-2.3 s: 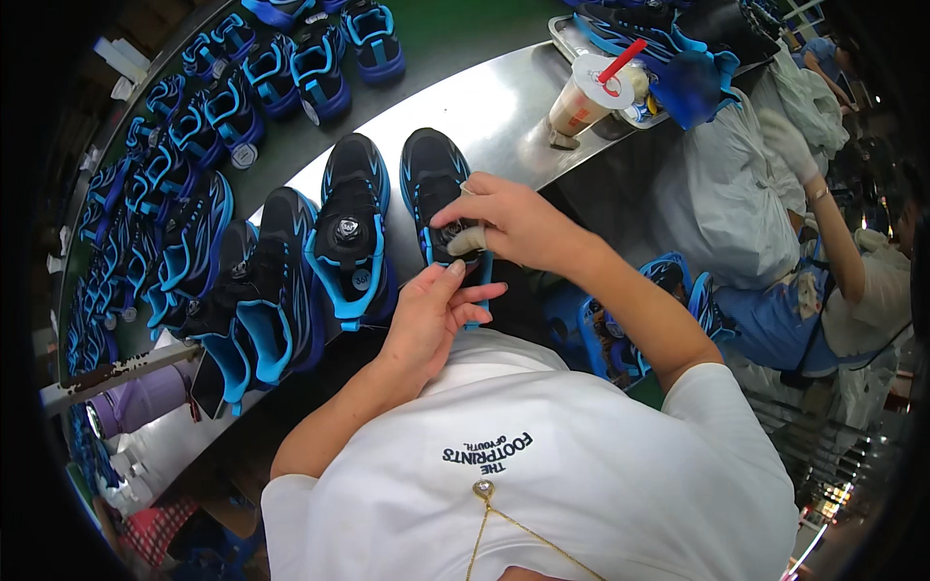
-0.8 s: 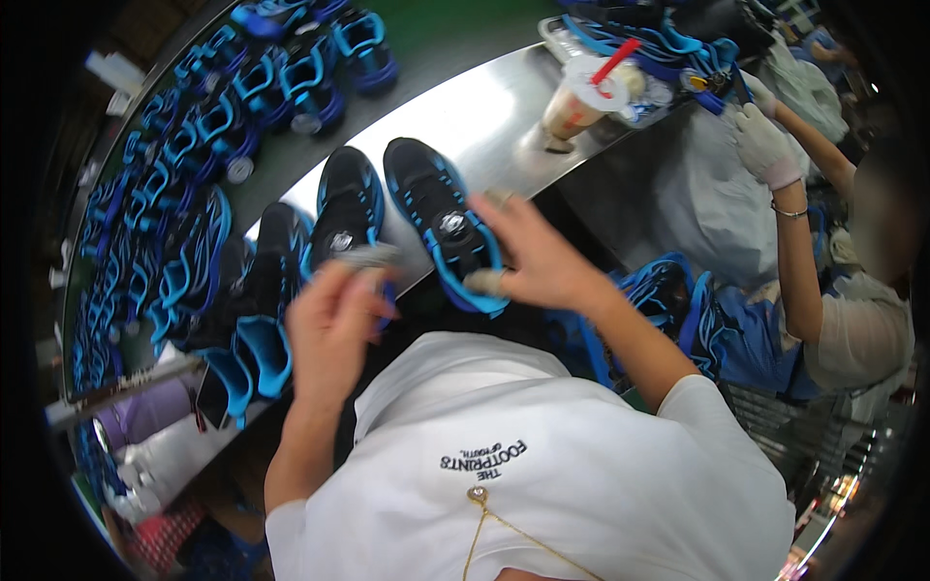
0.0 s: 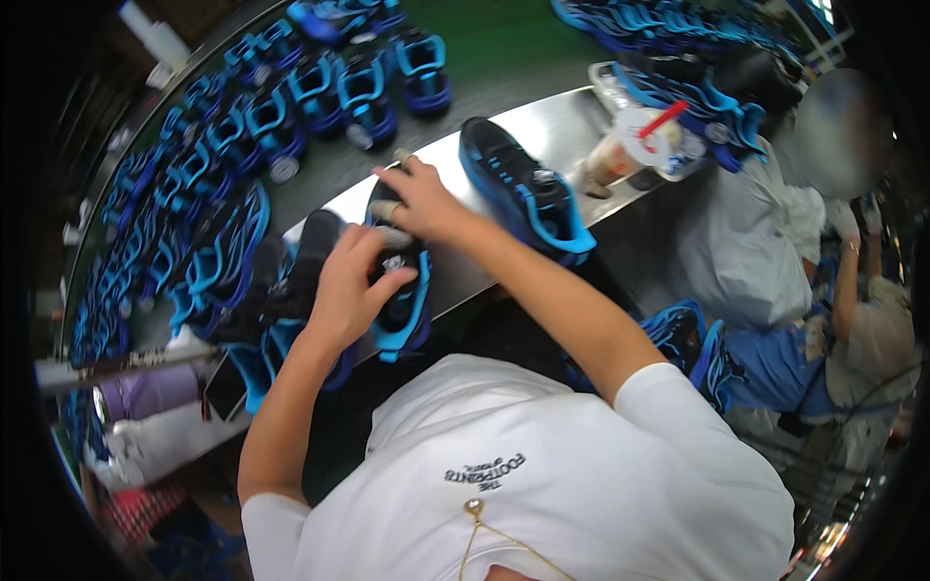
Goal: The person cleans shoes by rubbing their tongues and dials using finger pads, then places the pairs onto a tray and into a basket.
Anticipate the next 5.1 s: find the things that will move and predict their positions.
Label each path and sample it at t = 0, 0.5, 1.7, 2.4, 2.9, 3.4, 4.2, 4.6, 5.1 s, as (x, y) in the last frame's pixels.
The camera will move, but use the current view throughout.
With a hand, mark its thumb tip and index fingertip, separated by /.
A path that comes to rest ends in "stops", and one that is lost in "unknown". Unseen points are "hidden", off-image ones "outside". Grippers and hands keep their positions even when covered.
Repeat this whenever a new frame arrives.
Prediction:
black and blue dial sneaker: (523, 189) (523, 189) (523, 189) (507, 176) (597, 204) (765, 299) (743, 286) (718, 157) outside
black and blue dial sneaker: (398, 264) (401, 268) (403, 269) (467, 233) (549, 269) (728, 293) (709, 281) (766, 289) outside
left hand: (406, 276)/(391, 245) (404, 277)/(394, 241) (399, 286)/(398, 255) (475, 300)/(451, 261) (473, 303)/(475, 287) (506, 316)/(516, 311) (505, 326)/(513, 323) (515, 336)/(518, 333) (485, 313)/(490, 309)
right hand: (378, 211)/(378, 169) (382, 216)/(369, 181) (378, 216)/(366, 189) (529, 255)/(534, 196) (640, 302)/(626, 271) (753, 325)/(755, 312) (739, 318)/(740, 306) (797, 300)/(804, 291) outside

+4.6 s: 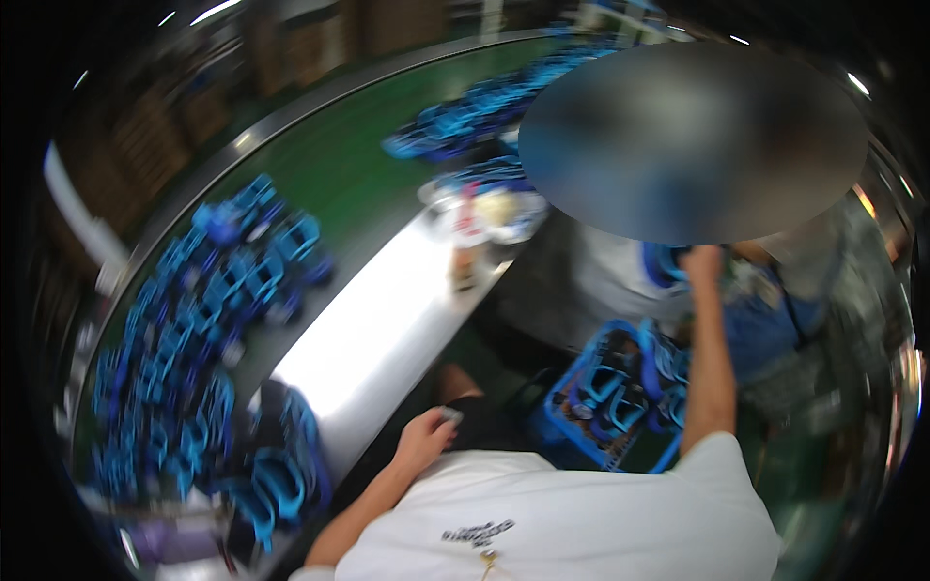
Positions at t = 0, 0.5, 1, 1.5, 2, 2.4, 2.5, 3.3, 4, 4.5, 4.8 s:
black and blue dial sneaker: (562, 194) (354, 69) (324, 164) stops
black and blue dial sneaker: (664, 263) (336, 113) (299, 186) stops
black and blue dial sneaker: (288, 450) (288, 450) (288, 450) (288, 450) (288, 450) (283, 436) (294, 416) (344, 376) (351, 369) (351, 372) (356, 376)
black and blue dial sneaker: (251, 479) (251, 479) (251, 479) (251, 479) (251, 479) (252, 465) (255, 446) (311, 414) (310, 402) (307, 393) (314, 394)
left hand: (454, 421)/(458, 419) (422, 413)/(426, 409) (413, 413)/(416, 407) (444, 429)/(450, 424) (352, 463)/(347, 457) (283, 510)/(269, 502) (300, 473)/(287, 470) (309, 434)/(309, 406) (320, 423)/(315, 407) (327, 437)/(324, 423) (309, 421)/(304, 405)
right hand: (690, 250)/(693, 238) (354, 91)/(351, 83) (311, 275)/(301, 273) (582, 379)/(577, 379) (398, 435)/(381, 423) (330, 489)/(309, 472) (337, 442)/(322, 424) (358, 389)/(336, 379) (343, 402)/(332, 383) (343, 422)/(341, 407) (338, 395)/(334, 392)

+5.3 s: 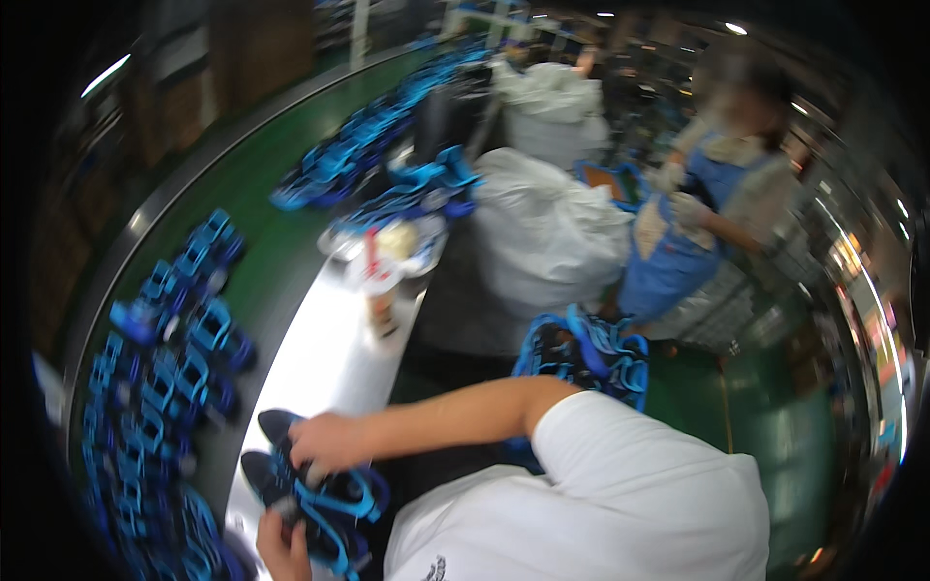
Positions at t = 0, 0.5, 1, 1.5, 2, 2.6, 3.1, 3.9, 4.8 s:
black and blue dial sneaker: (320, 462) (320, 459) (315, 460) (315, 456) (314, 456) (313, 456) (322, 459) (320, 437) (309, 449)
left hand: (308, 526)/(293, 509) (307, 516)/(291, 498) (341, 493)/(353, 487) (335, 475)/(349, 469) (337, 474)/(351, 472) (339, 474)/(355, 468) (301, 512)/(284, 501) (306, 519)/(282, 494) (302, 515)/(275, 489)
right hand: (324, 480)/(303, 467) (327, 460)/(304, 450) (328, 472)/(310, 462) (324, 460)/(308, 452) (329, 458)/(308, 454) (329, 470)/(313, 459) (355, 473)/(325, 433) (358, 419)/(310, 409) (326, 428)/(299, 423)

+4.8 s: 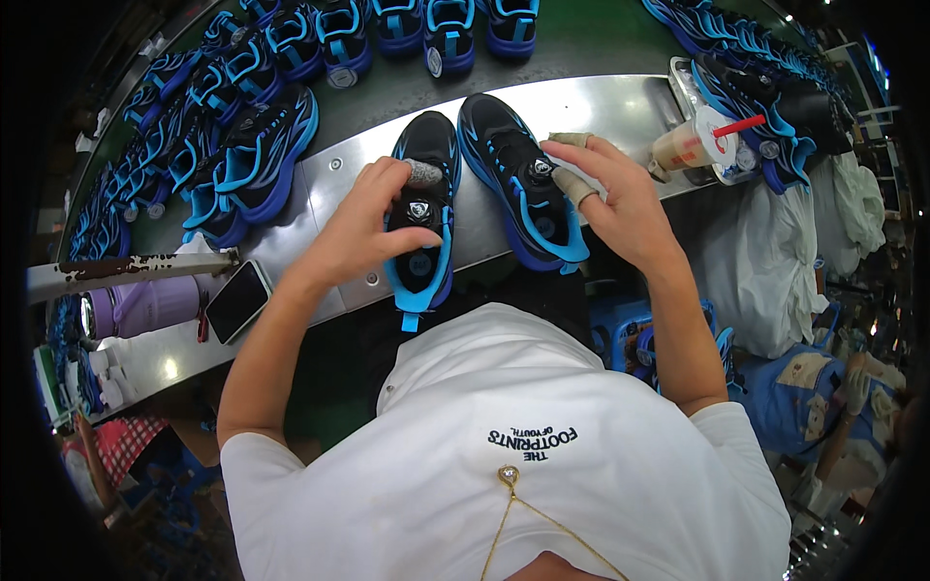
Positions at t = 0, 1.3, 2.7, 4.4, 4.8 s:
black and blue dial sneaker: (520, 180) (511, 161) (530, 135) (606, 29) (606, 29)
black and blue dial sneaker: (423, 212) (419, 210) (488, 194) (565, 26) (565, 26)
left hand: (426, 224)/(430, 175) (383, 261)/(391, 253) (463, 264)/(459, 240) (565, 287)/(562, 292) (582, 304)/(578, 308)
right hand: (569, 185)/(549, 151) (451, 220)/(420, 192) (567, 204)/(537, 160) (699, 400)/(698, 400) (703, 395)/(703, 395)

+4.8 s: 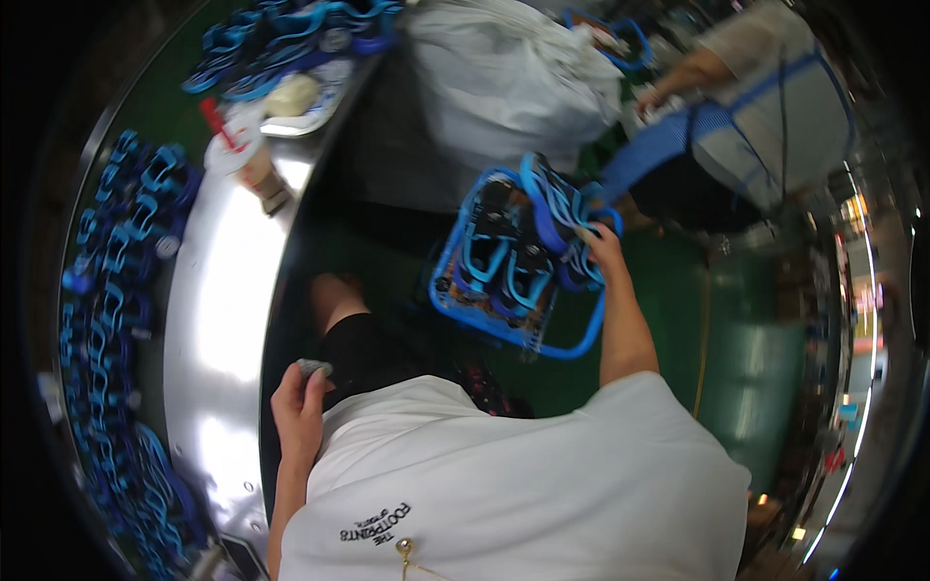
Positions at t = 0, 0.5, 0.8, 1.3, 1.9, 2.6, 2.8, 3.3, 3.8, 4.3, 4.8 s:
black and blue dial sneaker: (554, 200) (475, 192) (171, 394) (191, 410) (193, 432) (191, 432) (189, 434) (195, 431) (203, 430) (199, 444) (194, 443)
black and blue dial sneaker: (583, 250) (539, 159) (193, 344) (186, 393) (202, 377) (201, 374) (201, 380) (199, 384) (209, 376) (204, 383) (209, 376)
left hand: (327, 369)/(332, 371) (312, 377)/(325, 352) (184, 419)/(204, 390) (200, 429)/(173, 425) (201, 443)/(191, 424) (206, 439)/(198, 427) (207, 445)/(194, 426) (190, 414)/(185, 408) (208, 410)/(200, 407) (205, 440)/(194, 433) (191, 425)/(176, 415)
right hand: (587, 237)/(591, 235) (566, 245)/(570, 230) (243, 425)/(212, 405) (195, 367)/(158, 371) (217, 361)/(193, 373) (223, 377)/(206, 384) (229, 391)/(212, 393) (208, 371)/(190, 372) (219, 363)/(200, 353) (218, 384)/(204, 385) (219, 369)/(203, 362)

